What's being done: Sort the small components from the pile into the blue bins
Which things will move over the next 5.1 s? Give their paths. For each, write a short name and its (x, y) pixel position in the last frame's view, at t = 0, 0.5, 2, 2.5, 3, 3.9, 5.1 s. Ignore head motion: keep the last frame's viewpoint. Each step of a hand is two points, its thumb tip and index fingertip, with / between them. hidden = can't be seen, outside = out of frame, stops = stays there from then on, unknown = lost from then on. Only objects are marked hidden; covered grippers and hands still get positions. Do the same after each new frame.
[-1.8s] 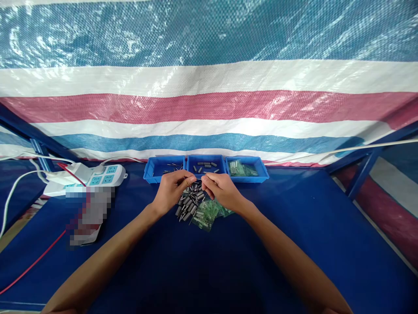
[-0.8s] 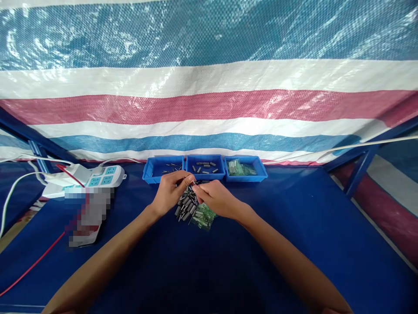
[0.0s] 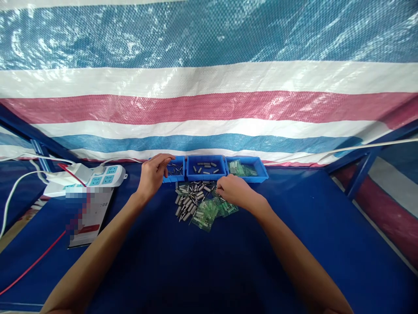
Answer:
black cylindrical capacitor: hidden hidden (215, 181) (205, 180) (203, 182) (204, 177) (205, 177)
left hand: (169, 158)/(175, 160) (169, 159)/(175, 158) (173, 165)/(178, 163) (197, 183)/(197, 181) stops
right hand: (218, 189)/(224, 195) (223, 195)/(222, 196) (207, 181)/(208, 186) (205, 181)/(207, 182) (199, 186)/(196, 184) (204, 179)/(201, 179) (206, 177)/(203, 179)

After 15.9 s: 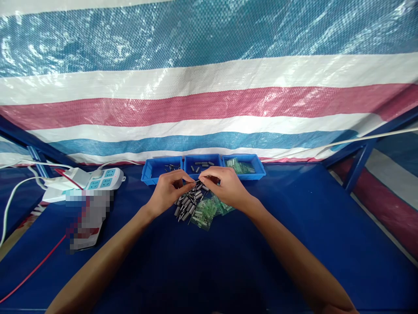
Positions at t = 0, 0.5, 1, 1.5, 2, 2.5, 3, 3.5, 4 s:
black cylindrical capacitor: (201, 178) (201, 178) (200, 180) (200, 181) (201, 180) (200, 179) (198, 180) (198, 178) (194, 185)
left hand: (196, 185)/(194, 185) (195, 184)/(193, 185) (195, 185)/(194, 186) (197, 186)/(195, 187) (197, 186)/(195, 187) (194, 183)/(193, 181) (192, 180)/(191, 176) (192, 180)/(190, 187) (190, 178)/(191, 186)
right hand: (202, 177)/(200, 183) (202, 177)/(200, 183) (201, 178)/(199, 185) (202, 181)/(200, 187) (202, 179)/(200, 186) (201, 179)/(199, 185) (198, 181)/(196, 188) (198, 178)/(196, 179) (192, 187)/(198, 197)

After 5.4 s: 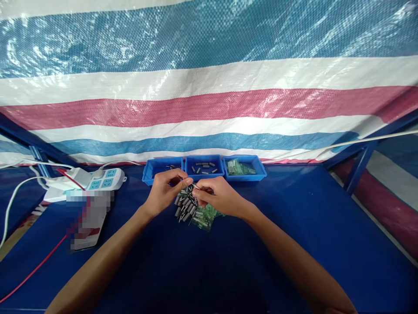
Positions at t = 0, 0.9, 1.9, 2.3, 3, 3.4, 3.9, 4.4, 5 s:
black cylindrical capacitor: (198, 188) (197, 185) (199, 184) (203, 175) (199, 182) (198, 181) (193, 187) (196, 188) hidden
left hand: (192, 181)/(188, 184) (194, 184)/(192, 182) (190, 178)/(191, 177) (190, 177)/(192, 164) (194, 180)/(192, 184) (195, 180)/(190, 190) (193, 181)/(196, 179) (179, 167)/(182, 160) (171, 165)/(176, 155)
right hand: (193, 191)/(201, 204) (196, 190)/(201, 199) (197, 187)/(211, 199) (201, 179)/(196, 175) (200, 182)/(207, 194) (200, 180)/(201, 190) (196, 186)/(198, 200) (196, 189)/(203, 201) (204, 196)/(203, 197)

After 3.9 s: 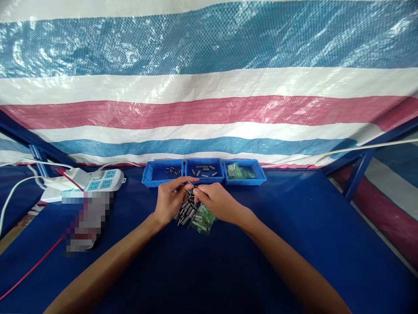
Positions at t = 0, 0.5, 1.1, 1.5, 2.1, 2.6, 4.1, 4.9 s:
black cylindrical capacitor: hidden hidden hidden (200, 196) (203, 190) (199, 180) (195, 183) (198, 179)
left hand: (193, 184)/(196, 182) (179, 170)/(182, 163) (172, 167)/(176, 158) (176, 168)/(180, 165) (182, 173)/(186, 172) (184, 175)/(187, 172) (192, 179)/(185, 193) (191, 179)/(191, 177)
right hand: (196, 189)/(198, 204) (196, 192)/(203, 205) (203, 200)/(202, 201) (197, 201)/(204, 200) (198, 195)/(205, 198) (203, 178)/(198, 182) (196, 187)/(202, 195) (199, 181)/(196, 180)

